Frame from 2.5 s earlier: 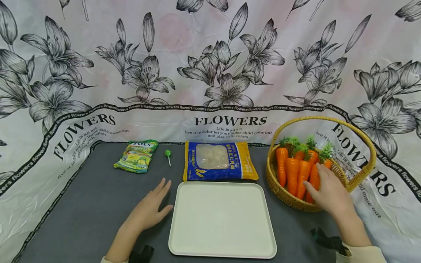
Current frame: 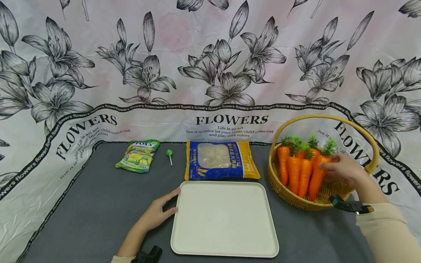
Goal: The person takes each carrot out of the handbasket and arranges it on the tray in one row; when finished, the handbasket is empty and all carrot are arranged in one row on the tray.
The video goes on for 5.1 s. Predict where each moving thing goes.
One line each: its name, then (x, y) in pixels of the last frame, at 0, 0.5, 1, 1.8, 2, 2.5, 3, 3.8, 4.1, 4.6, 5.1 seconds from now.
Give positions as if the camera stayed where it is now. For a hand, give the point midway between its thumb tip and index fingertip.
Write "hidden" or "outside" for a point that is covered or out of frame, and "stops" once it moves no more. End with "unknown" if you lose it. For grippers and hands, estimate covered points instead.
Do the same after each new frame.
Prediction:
orange carrot with green top: (317, 176) (311, 168) (284, 173) (219, 198) (207, 203) (188, 217) (183, 220) (185, 217) (185, 217) (189, 217) (189, 217)
right hand: (325, 159) (324, 152) (296, 157) (226, 177) (214, 182) (193, 195) (189, 200) (194, 196) (195, 194) (197, 192) (206, 185)

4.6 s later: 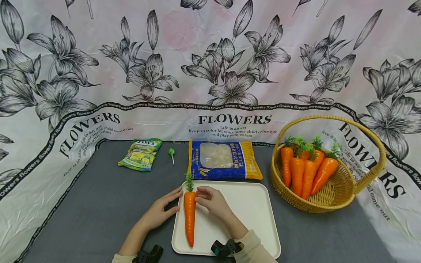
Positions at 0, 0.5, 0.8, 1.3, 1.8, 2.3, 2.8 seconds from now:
right hand: (199, 192) (208, 185) (220, 177) (257, 169) (302, 159) (328, 158) (334, 158)

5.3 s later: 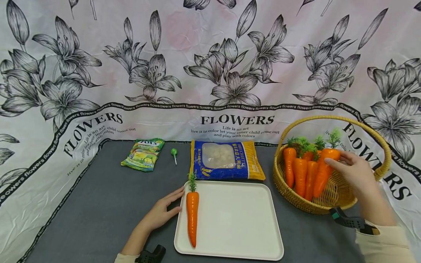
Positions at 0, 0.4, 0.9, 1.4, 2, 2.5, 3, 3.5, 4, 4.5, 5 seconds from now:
orange carrot with green top: (324, 171) (309, 175) (276, 183) (241, 191) (211, 208) (205, 215) (203, 219) stops
right hand: (331, 154) (318, 156) (284, 163) (247, 171) (215, 186) (208, 195) (207, 200) (209, 200) (217, 189) (231, 178) (255, 169)

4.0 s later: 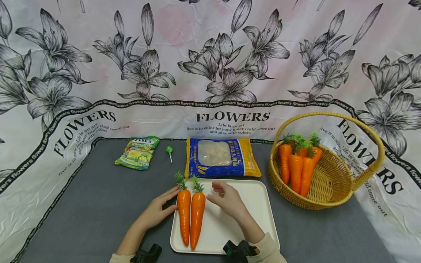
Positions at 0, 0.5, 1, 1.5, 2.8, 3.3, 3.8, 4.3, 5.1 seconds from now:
right hand: (213, 188) (226, 177) (251, 168) (279, 161) unknown

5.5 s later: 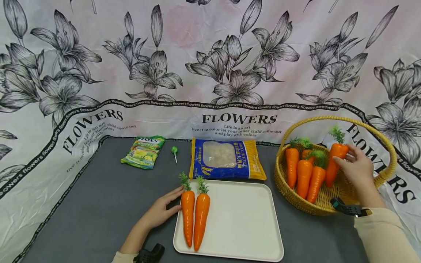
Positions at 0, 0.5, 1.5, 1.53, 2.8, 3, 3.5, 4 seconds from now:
orange carrot with green top: (335, 162) (329, 164) (300, 171) (298, 172) (224, 205) (220, 211) (214, 217) (213, 222)
right hand: (342, 148) (335, 149) (306, 156) (305, 157) (230, 187) (225, 191) (221, 198) (219, 203)

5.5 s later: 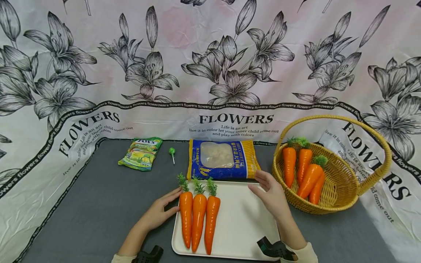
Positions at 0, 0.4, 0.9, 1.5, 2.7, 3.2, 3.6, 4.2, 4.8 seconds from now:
orange carrot with green top: (310, 180) (310, 180) (310, 180) (310, 180) (304, 180) (303, 180) (303, 179) (306, 168) (294, 178)
right hand: (254, 177) (286, 167) (316, 164) (322, 166) (312, 167) (310, 165) (309, 163) (315, 150) (307, 160)

